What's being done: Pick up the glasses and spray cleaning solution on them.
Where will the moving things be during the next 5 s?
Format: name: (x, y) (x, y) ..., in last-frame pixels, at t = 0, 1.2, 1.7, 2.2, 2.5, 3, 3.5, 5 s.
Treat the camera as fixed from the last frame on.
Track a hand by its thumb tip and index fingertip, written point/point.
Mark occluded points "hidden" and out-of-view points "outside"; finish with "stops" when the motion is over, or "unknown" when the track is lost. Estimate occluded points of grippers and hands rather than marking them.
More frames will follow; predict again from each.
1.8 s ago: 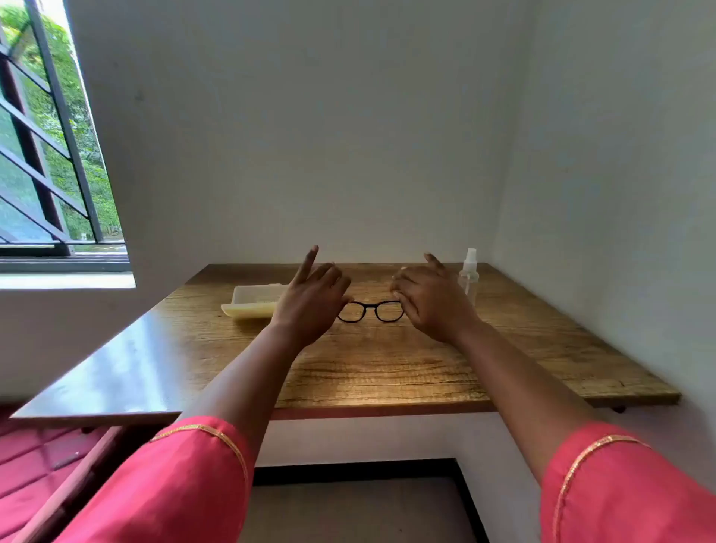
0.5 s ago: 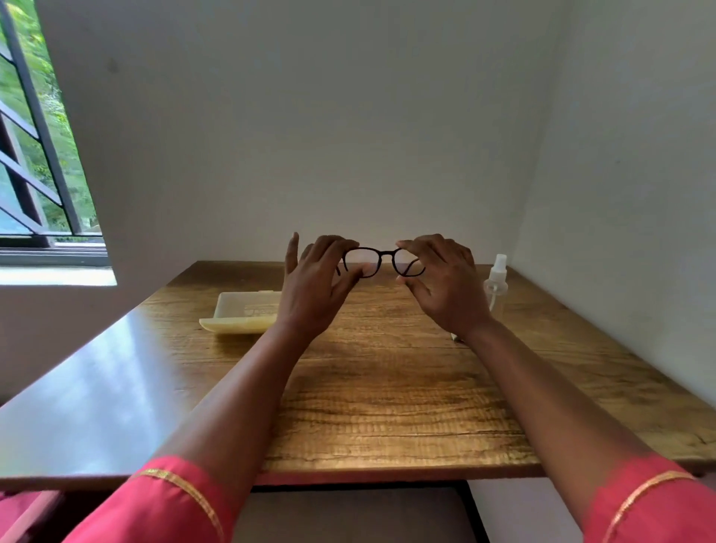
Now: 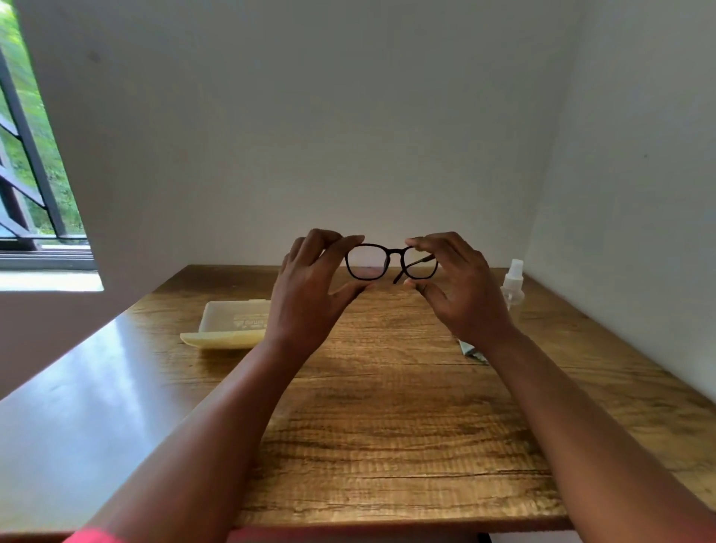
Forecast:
black-framed glasses: (393, 257) (386, 262) (382, 263) (381, 262) (379, 261) (380, 262) (378, 263) (385, 269)
small clear spray bottle: (511, 298) (508, 294) (489, 272) (442, 285) (444, 284) (451, 281) (453, 280) (510, 271)
left hand: (363, 283)/(356, 232) (367, 295)/(353, 246) (364, 296)/(350, 246) (363, 292)/(349, 246) (361, 293)/(347, 246) (362, 291)/(348, 245) (361, 292)/(347, 247) (366, 297)/(352, 251)
right hand: (409, 281)/(410, 242) (489, 316)/(524, 250) (475, 289)/(501, 221) (420, 293)/(423, 239) (431, 295)/(427, 240) (446, 291)/(442, 227) (457, 294)/(446, 238) (499, 274)/(527, 238)

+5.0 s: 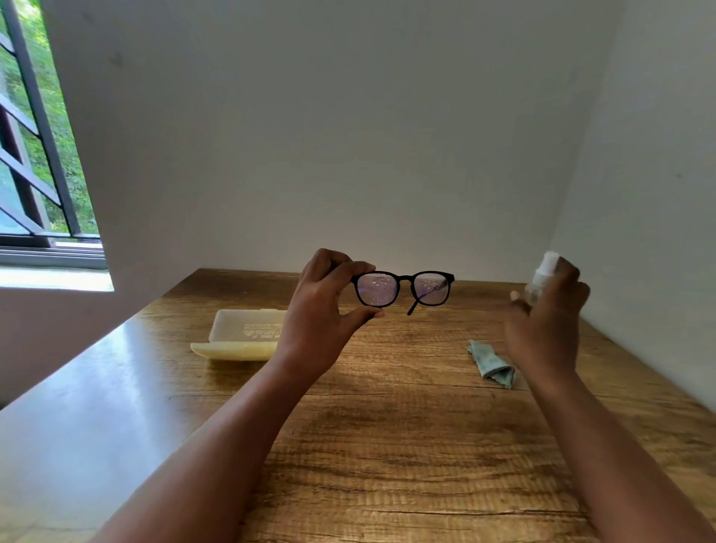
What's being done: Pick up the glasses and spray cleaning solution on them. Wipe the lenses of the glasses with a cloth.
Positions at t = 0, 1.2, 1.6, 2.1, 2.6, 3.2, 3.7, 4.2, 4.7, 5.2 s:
black-framed glasses: (404, 284) (403, 284) (401, 281) (397, 277) (400, 270) stops
small clear spray bottle: (536, 292) (538, 329) stops
grey-green cleaning cloth: (491, 364) (491, 364) (475, 350) (403, 260) (354, 280) (350, 286) (371, 284) (374, 280) (367, 276) (374, 271)
left hand: (382, 313)/(369, 264) (382, 313)/(369, 264) (382, 310)/(367, 262) (381, 305)/(367, 259) (372, 298)/(364, 258) (372, 297)/(364, 258) (379, 293)/(364, 255) stops
right hand: (521, 293)/(552, 257) (480, 315)/(475, 301) (479, 349)/(480, 348) (414, 260)/(408, 253) (370, 299)/(358, 284) (375, 299)/(358, 285) (390, 298)/(377, 283) (396, 294)/(382, 279) (386, 291)/(375, 272) (395, 289)/(381, 269)

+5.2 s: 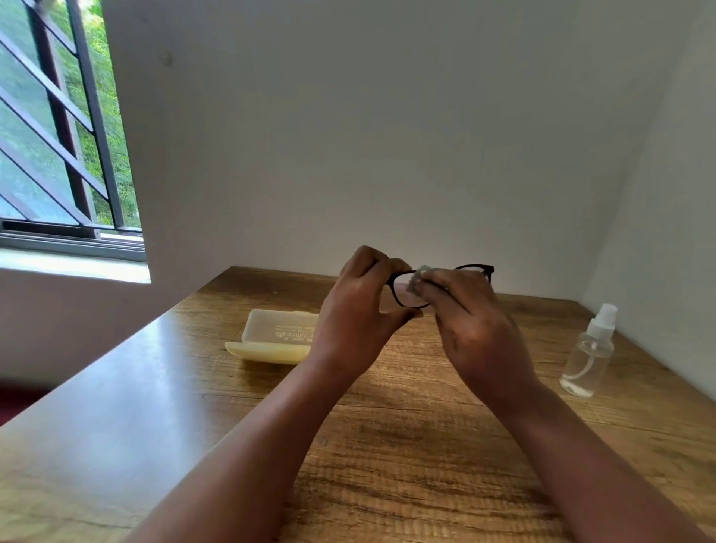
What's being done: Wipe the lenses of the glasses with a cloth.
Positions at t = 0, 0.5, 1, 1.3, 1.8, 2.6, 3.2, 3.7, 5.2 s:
black-framed glasses: (441, 279) (444, 280) (442, 279) (440, 277) (440, 281) (437, 284) (432, 278) (434, 276) (431, 268)
grey-green cleaning cloth: (420, 280) (415, 284) (423, 277) (421, 275) (427, 279) (403, 285) (397, 290) (406, 281) (404, 275)
left hand: (422, 309)/(409, 267) (423, 307)/(412, 267) (421, 308)/(411, 266) (419, 308)/(409, 266) (418, 310)/(408, 267) (407, 312)/(404, 272) (409, 303)/(401, 269) (413, 303)/(400, 264) (407, 298)/(397, 260)
right hand: (438, 300)/(423, 277) (439, 299)/(419, 278) (439, 299)/(419, 273) (439, 299)/(418, 273) (445, 297)/(425, 281) (406, 316)/(383, 295) (413, 314)/(394, 295) (424, 305)/(405, 284) (422, 304)/(399, 280)

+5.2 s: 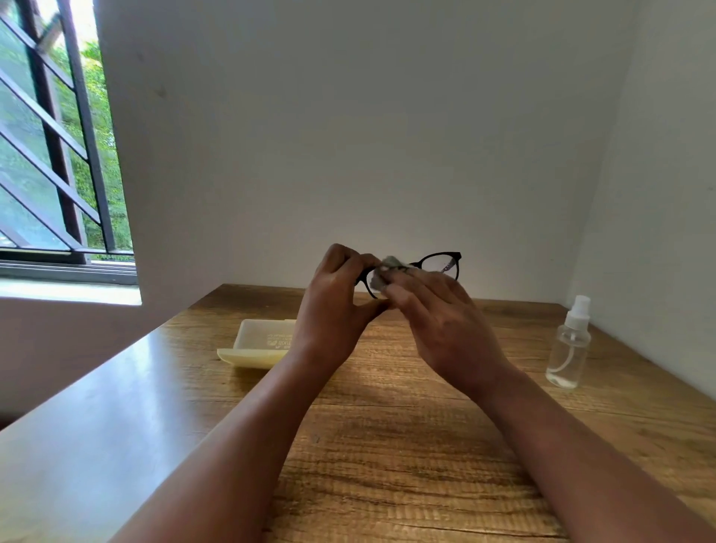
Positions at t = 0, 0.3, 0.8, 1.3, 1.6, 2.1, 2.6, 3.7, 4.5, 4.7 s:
black-framed glasses: (413, 268) (411, 270) (405, 267) (410, 272) (411, 276) (411, 271) (409, 271) (414, 275) (414, 282) (416, 282)
grey-green cleaning cloth: (387, 272) (450, 264) (444, 268) (448, 268) (424, 286) (482, 271) (464, 264) (459, 277) (427, 283) (456, 279)
left hand: (392, 298)/(381, 262) (394, 302)/(379, 258) (390, 298)/(375, 253) (391, 302)/(378, 257) (392, 306)/(381, 261) (392, 302)/(377, 257) (391, 304)/(378, 258) (391, 306)/(382, 262) (393, 312)/(388, 266) (392, 313)/(388, 268)
right hand: (407, 302)/(383, 279) (471, 296)/(450, 251) (460, 294)/(441, 264) (470, 289)/(452, 265) (441, 296)/(428, 278) (496, 270)/(481, 256) (473, 269)/(475, 250) (465, 283)/(462, 271) (441, 291)/(432, 281) (467, 284)/(462, 270)

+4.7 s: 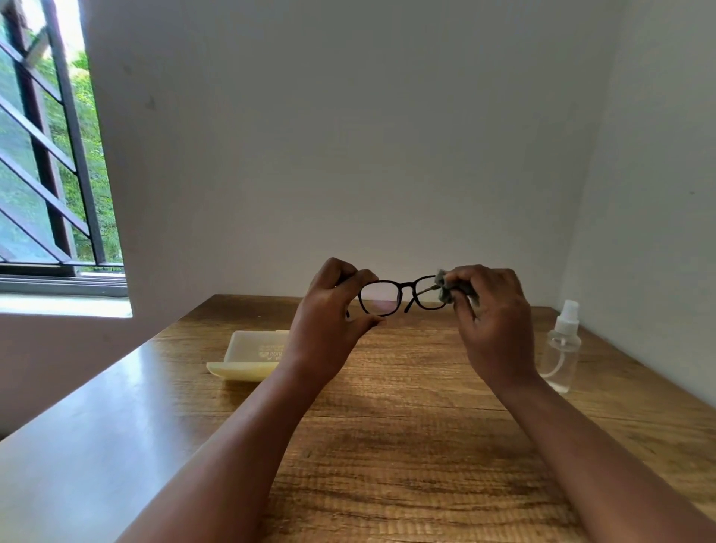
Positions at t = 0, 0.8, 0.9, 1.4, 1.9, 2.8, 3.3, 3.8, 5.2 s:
grey-green cleaning cloth: (445, 287) (374, 297) (386, 285) (381, 293) (374, 294) (376, 304) (375, 299) (384, 290) (423, 286)
right hand: (456, 292)/(451, 278) (390, 318)/(373, 302) (408, 310)/(389, 288) (396, 310)/(384, 290) (389, 310)/(376, 297) (379, 319)/(370, 303) (386, 316)/(372, 300) (398, 307)/(381, 286) (436, 294)/(426, 272)

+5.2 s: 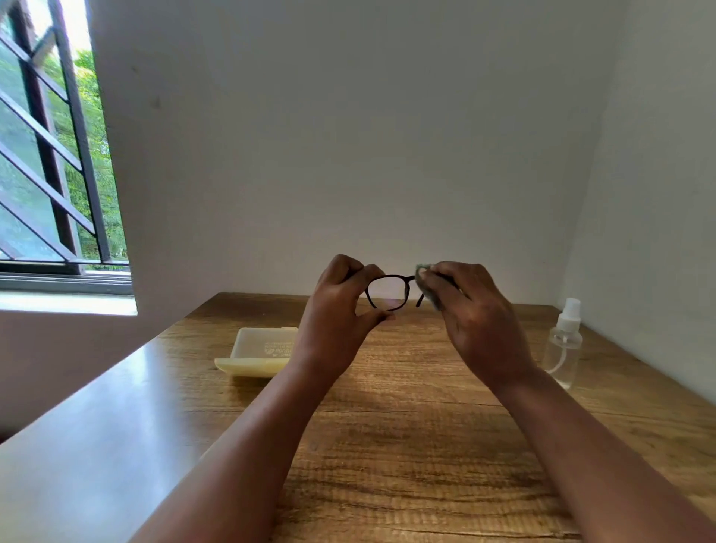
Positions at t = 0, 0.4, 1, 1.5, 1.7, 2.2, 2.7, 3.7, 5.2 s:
grey-green cleaning cloth: (427, 283) (426, 291) (421, 288) (430, 288) (447, 290) (422, 298) (481, 283) (442, 278) (430, 290)
right hand: (440, 291)/(430, 269) (438, 294)/(427, 278) (433, 293)/(425, 277) (444, 293)/(435, 276) (459, 293)/(453, 277) (435, 304)/(425, 283) (499, 278)/(481, 267) (449, 294)/(449, 273) (440, 299)/(434, 290)

